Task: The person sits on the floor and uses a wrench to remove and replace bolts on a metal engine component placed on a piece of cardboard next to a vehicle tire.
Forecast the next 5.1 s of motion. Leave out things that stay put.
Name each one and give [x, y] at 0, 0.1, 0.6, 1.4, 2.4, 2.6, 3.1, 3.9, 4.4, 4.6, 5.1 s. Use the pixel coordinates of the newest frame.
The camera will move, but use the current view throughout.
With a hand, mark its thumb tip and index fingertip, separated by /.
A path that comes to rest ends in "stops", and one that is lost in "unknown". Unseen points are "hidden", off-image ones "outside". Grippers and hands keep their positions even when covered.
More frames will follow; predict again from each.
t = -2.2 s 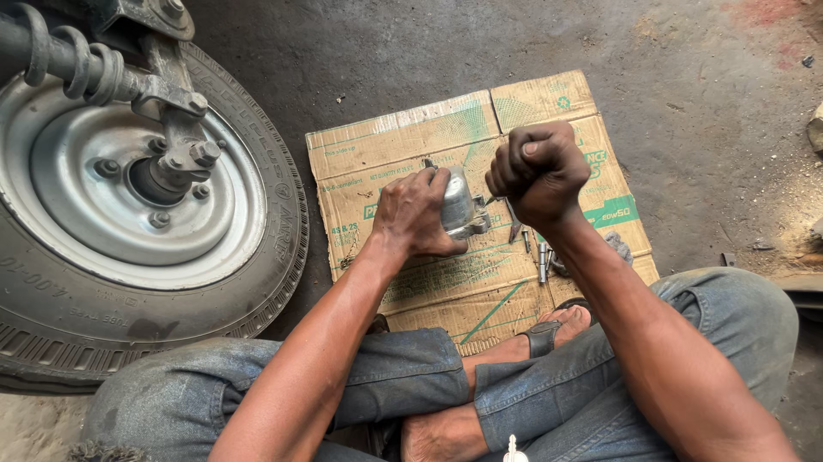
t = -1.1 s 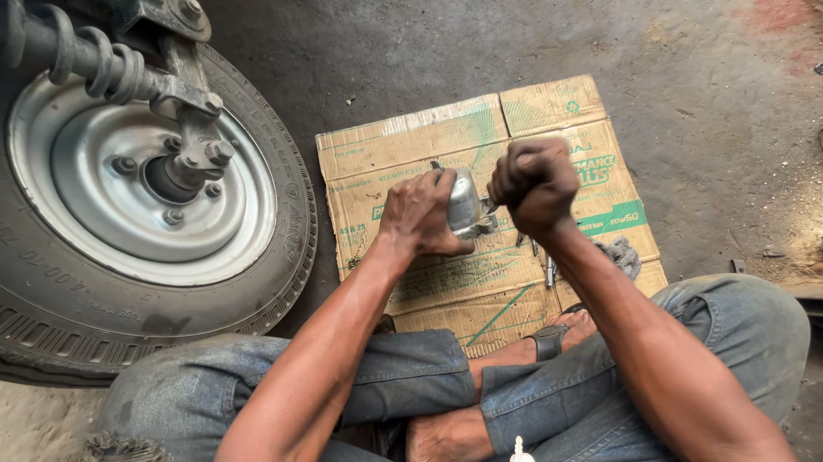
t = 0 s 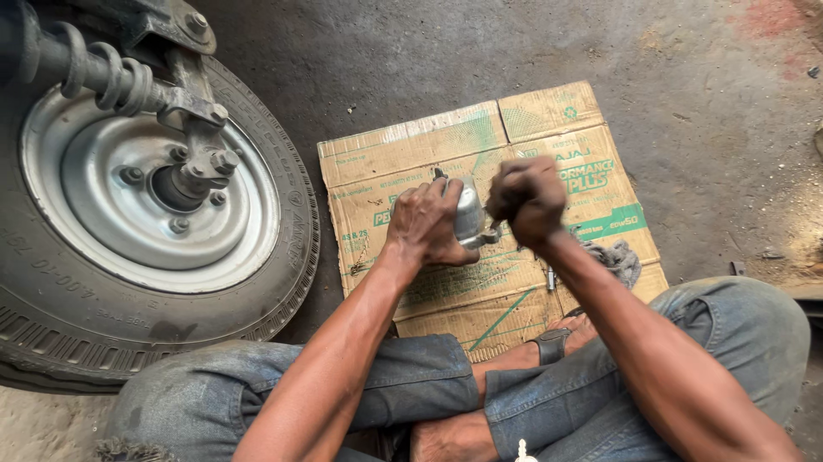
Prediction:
silver metal engine cover: [462, 216] [461, 218] [460, 217] [462, 219] [436, 229] [431, 231] stops
dark flat hacksaw blade: [496, 222] [501, 211] [493, 224] [495, 229] [525, 214] [505, 215] [504, 202] [497, 201] [491, 206] stops
left hand: [477, 247]/[452, 191] [477, 251]/[453, 186] [477, 245]/[449, 190] [477, 247]/[456, 191] [476, 260]/[424, 185] [474, 262]/[421, 186] [468, 262]/[423, 189] stops
right hand: [518, 175]/[520, 203] [531, 166]/[536, 192] [508, 173]/[509, 205] [505, 182]/[509, 210] [541, 163]/[527, 182] [514, 181]/[494, 180] [489, 214]/[490, 219] [486, 212]/[486, 216] stops

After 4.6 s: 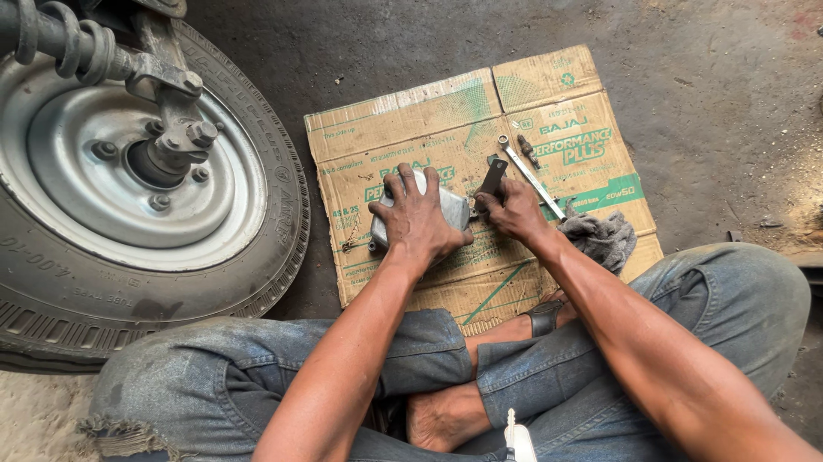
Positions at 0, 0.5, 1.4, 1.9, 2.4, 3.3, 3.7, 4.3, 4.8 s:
dark flat hacksaw blade: [491, 184] [490, 183] [498, 161] [489, 179] [489, 185] [509, 163] [490, 185] stops
right hand: [479, 196]/[487, 197] [483, 196]/[488, 191] [489, 172]/[487, 177] [492, 194]/[483, 186] [476, 196]/[483, 189] [495, 177]/[492, 185] [477, 197]/[478, 201] [478, 207]/[479, 207] [473, 206]/[475, 205]

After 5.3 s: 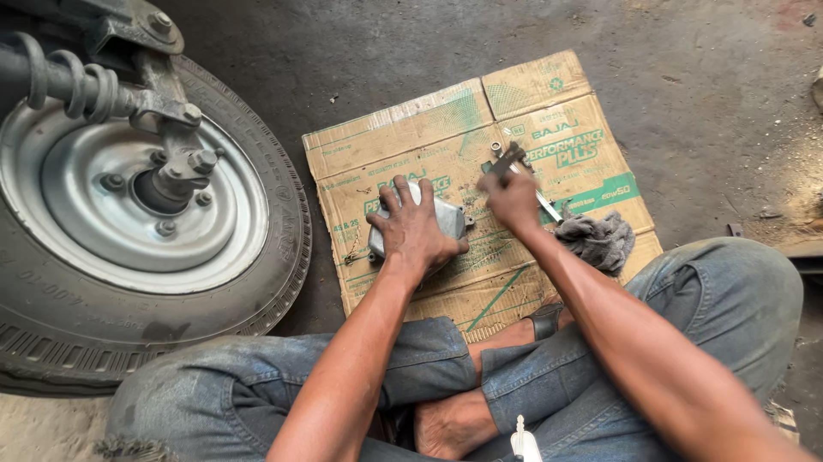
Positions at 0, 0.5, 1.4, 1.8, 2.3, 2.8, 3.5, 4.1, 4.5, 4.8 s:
silver metal engine cover: [423, 225] [423, 225] [437, 227] stops
dark flat hacksaw blade: [503, 166] [507, 168] [518, 135] [512, 138] [503, 149] [498, 159] [500, 161] [498, 166] [496, 169] [503, 165]
left hand: [467, 251]/[421, 180] [466, 251]/[418, 181] [445, 221]/[420, 175] [446, 221]/[427, 175] [447, 222]/[426, 176] [451, 215]/[432, 176] [451, 216]/[428, 168] [443, 214]/[421, 167] stops
right hand: [484, 175]/[480, 183] [489, 182]/[487, 185] [497, 148]/[498, 156] [494, 148]/[492, 156] [489, 162]/[489, 170] [482, 173]/[484, 176] [485, 161]/[493, 163] [484, 168]/[484, 173] [480, 184]/[486, 188] [486, 177]/[485, 181]

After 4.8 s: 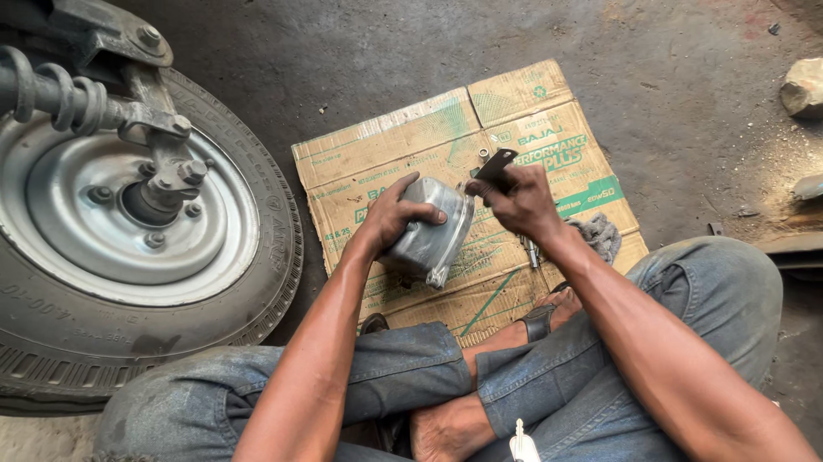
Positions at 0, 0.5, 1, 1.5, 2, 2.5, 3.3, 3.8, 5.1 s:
dark flat hacksaw blade: [490, 171] [480, 170] [488, 171] [484, 174] [470, 184] [478, 166] [461, 184] [464, 193] [474, 205]
left hand: [434, 225]/[414, 174] [434, 225]/[413, 179] [434, 228]/[413, 182] [425, 217]/[412, 181] [429, 218]/[413, 179] [431, 220]/[415, 180] [428, 212]/[413, 181] [438, 193]/[412, 183] [448, 198]/[410, 181]
right hand: [474, 183]/[474, 187] [466, 178]/[465, 179] [473, 185]/[472, 186] [464, 192]/[469, 198] [454, 206]/[462, 211] [461, 191]/[476, 202] [450, 206]/[463, 215] [458, 213]/[467, 217] [473, 227]/[478, 218]

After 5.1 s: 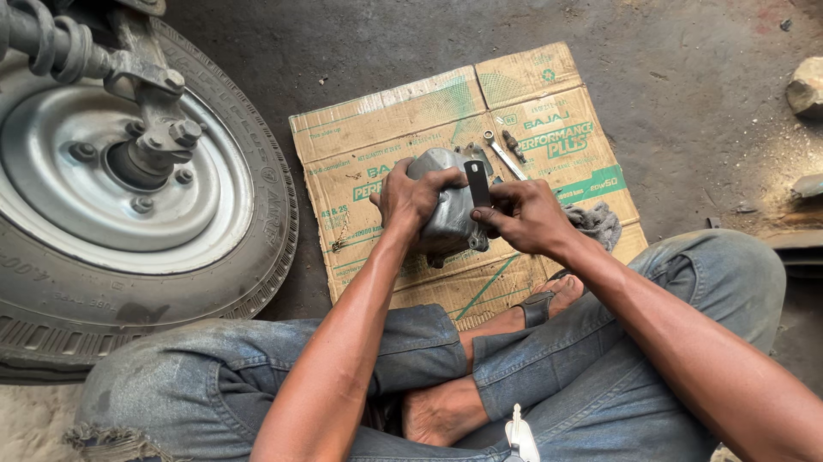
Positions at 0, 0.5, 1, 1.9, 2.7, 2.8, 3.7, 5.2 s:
dark flat hacksaw blade: [480, 193] [469, 203] [524, 143] [495, 127] [495, 125] [495, 124] [481, 128] [481, 132]
left hand: [455, 183]/[413, 165] [457, 180]/[405, 160] [446, 184]/[385, 202] [455, 178]/[441, 146] stops
right hand: [477, 215]/[482, 206] [476, 220]/[476, 220] [500, 160]/[501, 160] [470, 140]/[472, 143] [470, 139]/[473, 145] [468, 136]/[469, 140] [464, 141]/[468, 145] [471, 138]/[467, 138]

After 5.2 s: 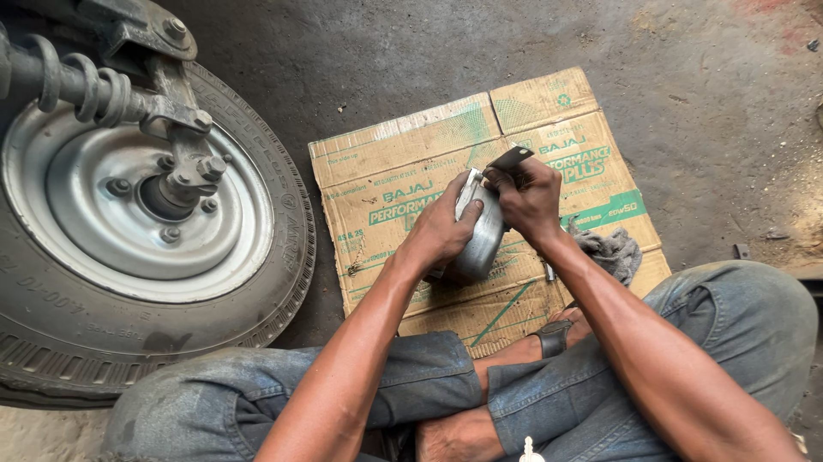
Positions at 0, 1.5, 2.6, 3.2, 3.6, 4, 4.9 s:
silver metal engine cover: [471, 232] [472, 234] [476, 231] [500, 220] [493, 240] stops
dark flat hacksaw blade: [505, 163] [496, 164] [518, 138] [534, 127] [497, 154] [506, 154] [500, 149]
left hand: [479, 205]/[464, 173] [483, 203]/[466, 173] [481, 207]/[450, 186] [551, 216]/[534, 186] [478, 218]/[457, 191] [479, 215]/[469, 183] [475, 222]/[475, 178]
right hand: [495, 168]/[491, 168] [488, 177]/[485, 177] [495, 159]/[490, 164] [531, 152]/[532, 161] [500, 175]/[500, 183] [485, 177]/[490, 174] [485, 175]/[488, 178]

